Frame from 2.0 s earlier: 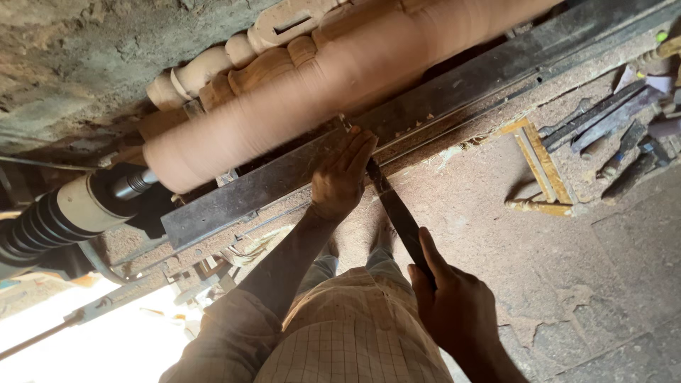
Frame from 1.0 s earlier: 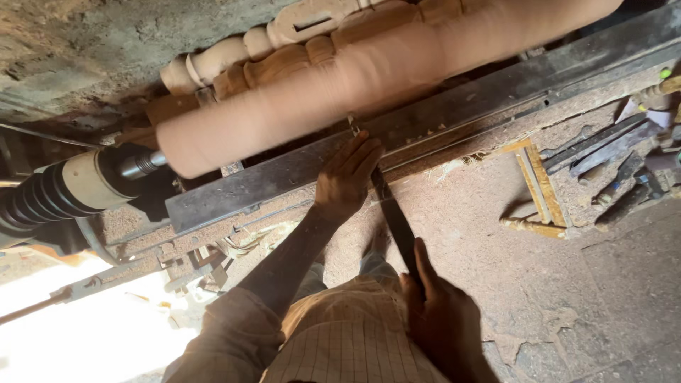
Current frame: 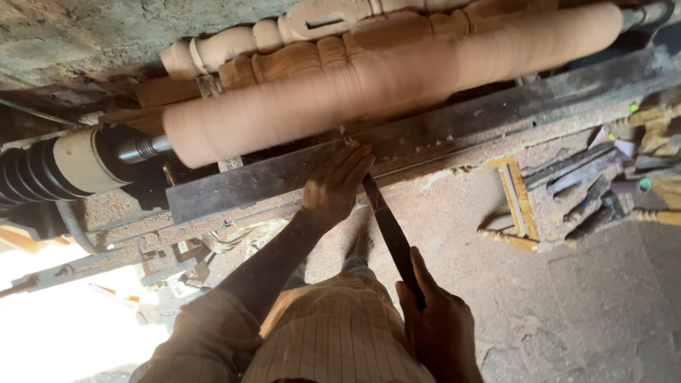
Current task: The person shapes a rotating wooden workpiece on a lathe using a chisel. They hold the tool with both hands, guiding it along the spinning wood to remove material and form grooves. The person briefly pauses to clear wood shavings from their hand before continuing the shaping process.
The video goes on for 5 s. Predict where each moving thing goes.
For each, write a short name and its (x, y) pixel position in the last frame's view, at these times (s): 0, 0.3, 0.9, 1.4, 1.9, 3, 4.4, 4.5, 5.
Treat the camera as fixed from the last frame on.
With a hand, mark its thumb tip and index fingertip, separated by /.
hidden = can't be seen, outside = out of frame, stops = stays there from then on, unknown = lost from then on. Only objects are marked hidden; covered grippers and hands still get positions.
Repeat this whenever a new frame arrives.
long dark metal turning chisel: (385, 220) (373, 223) (392, 212) (373, 206) (351, 228) (379, 211) (384, 217) (392, 213) (378, 218)
left hand: (361, 163)/(370, 157) (361, 171)/(376, 159) (358, 166)/(365, 161) (339, 169)/(341, 160) (330, 178)/(346, 163) (349, 170)/(354, 163) (362, 175)/(383, 159) stops
right hand: (398, 286)/(415, 244) (371, 294)/(398, 258) (422, 277)/(432, 231) (411, 266)/(414, 224) (361, 299)/(382, 259) (408, 274)/(419, 232) (388, 285)/(414, 253) (405, 280)/(426, 244) (372, 285)/(401, 254)

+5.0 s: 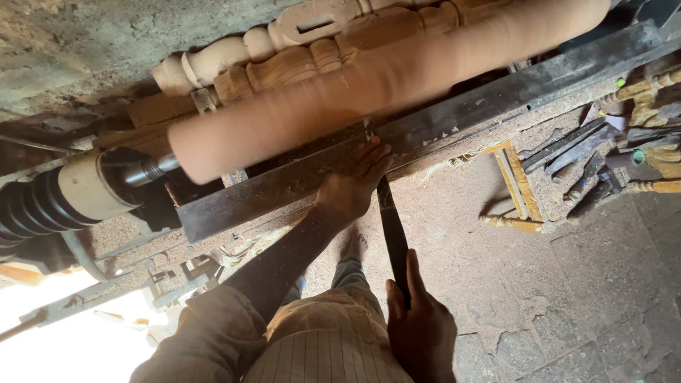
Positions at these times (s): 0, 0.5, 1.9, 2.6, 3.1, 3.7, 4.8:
long dark metal turning chisel: (389, 216) (382, 220) (339, 236) (322, 245) (319, 239) (321, 227) (306, 227)
left hand: (372, 174)/(388, 155) (348, 176)/(363, 168) (311, 197)/(325, 176) (295, 202)/(304, 192) (275, 198)/(287, 190) (274, 196)/(278, 186) (263, 198)/(267, 181)
right hand: (391, 284)/(416, 249) (403, 289)/(421, 246) (351, 310)/(372, 272) (344, 318)/(363, 272) (356, 306)/(364, 256) (366, 283)/(359, 234) (349, 286)/(344, 239)

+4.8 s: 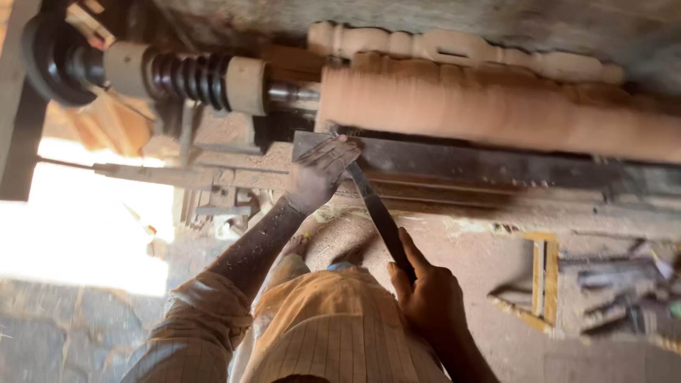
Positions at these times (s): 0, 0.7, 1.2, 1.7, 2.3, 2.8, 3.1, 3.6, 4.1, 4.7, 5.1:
long dark metal turning chisel: (373, 204) (347, 296) (258, 289) (272, 306) (289, 325) (300, 270) (332, 261) (342, 326) (369, 329) (443, 259) (475, 235)
left hand: (344, 165)/(357, 152) (350, 285)/(342, 278) (272, 288)/(263, 283) (278, 336)/(266, 330) (326, 334)/(311, 326) (339, 283)/(322, 278) (351, 269)/(327, 266) (367, 311)/(347, 322) (381, 324)/(367, 332) (439, 249)/(429, 246) (467, 211)/(486, 207)
right hand: (391, 269)/(404, 229) outside outside outside outside outside outside (549, 364)/(538, 382) outside (495, 308)/(491, 292) (492, 296)/(486, 271)

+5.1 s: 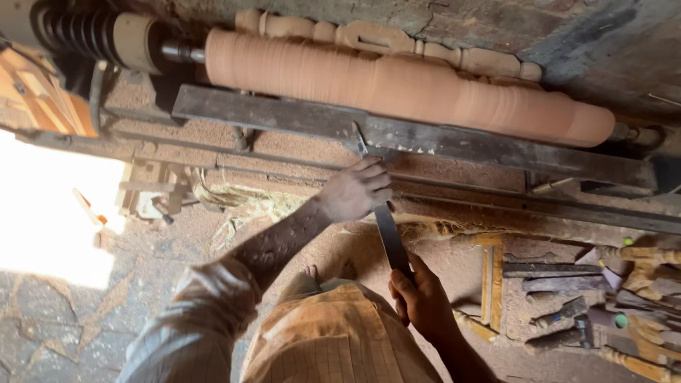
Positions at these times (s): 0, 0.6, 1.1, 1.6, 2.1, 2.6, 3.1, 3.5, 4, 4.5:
long dark metal turning chisel: (383, 213) (359, 199) (366, 193) (360, 196) (343, 196) (347, 197) (328, 189) (314, 191) (305, 195) (301, 190)
left hand: (379, 190)/(395, 185) (349, 163)/(369, 151) (356, 155)/(360, 145) (354, 156)/(364, 146) (348, 160)/(374, 150) (341, 158)/(355, 153) (319, 147)/(327, 141) (304, 153)/(322, 142) (318, 160)/(334, 147) (299, 144)/(312, 139)
right hand: (393, 274)/(394, 251) (344, 266)/(373, 233) (368, 263)/(390, 227) (355, 253)/(381, 227) (307, 246)/(347, 236) (335, 258)/(366, 230) (328, 248)/(353, 216) (300, 249)/(332, 227) (268, 245)/(308, 231) (283, 251)/(319, 223)

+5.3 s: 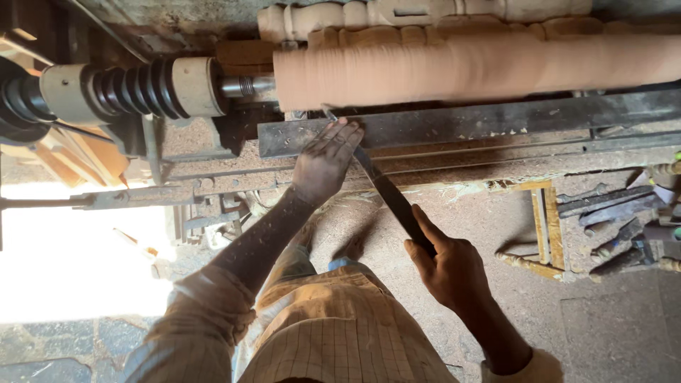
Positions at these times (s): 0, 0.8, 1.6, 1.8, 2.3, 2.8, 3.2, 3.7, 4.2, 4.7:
long dark metal turning chisel: (383, 185) (363, 202) (390, 175) (386, 174) (364, 198) (364, 194) (368, 180) (369, 175) (366, 162) (366, 161)
left hand: (352, 147)/(361, 130) (348, 154)/(366, 145) (355, 142)/(359, 124) (360, 148)/(359, 125) (356, 151)/(370, 144) (339, 153)/(352, 140) (335, 142)/(344, 128) (337, 144)/(334, 125) (337, 137)/(328, 117) (339, 137)/(328, 117)
right hand: (406, 245)/(416, 204) (358, 270)/(386, 238) (424, 232)/(429, 192) (421, 232)/(424, 193) (359, 268)/(385, 235) (381, 262)/(399, 222) (399, 244)/(405, 200) (403, 231)/(406, 187) (406, 214)/(403, 174) (410, 213)/(406, 172)

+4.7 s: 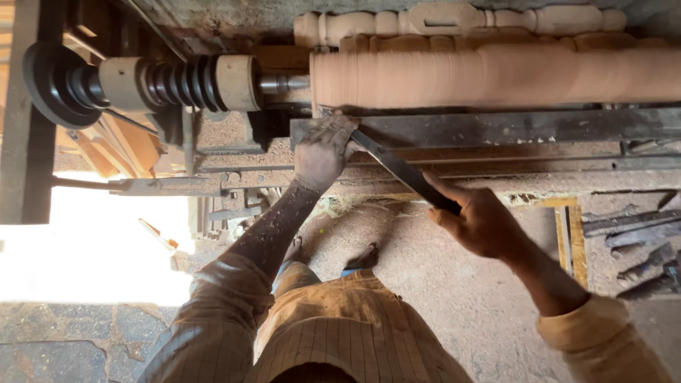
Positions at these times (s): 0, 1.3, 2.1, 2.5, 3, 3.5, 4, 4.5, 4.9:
long dark metal turning chisel: (390, 162) (382, 199) (394, 189) (382, 200) (373, 204) (388, 191) (393, 207) (384, 206) (389, 201)
left hand: (366, 137)/(356, 118) (370, 151)/(383, 142) (371, 152)/(372, 141) (367, 156)/(373, 144) (362, 157)/(377, 154) (367, 156)/(373, 147) (376, 157)/(397, 149) (373, 163)/(387, 157) (368, 163)/(377, 152)
right hand: (432, 215)/(429, 175) (377, 266)/(404, 232) (422, 254)/(434, 217) (392, 267)/(415, 233) (370, 274)/(399, 238) (410, 258)/(428, 221) (386, 272)/(416, 247) (382, 272)/(411, 242) (399, 266)/(421, 230)

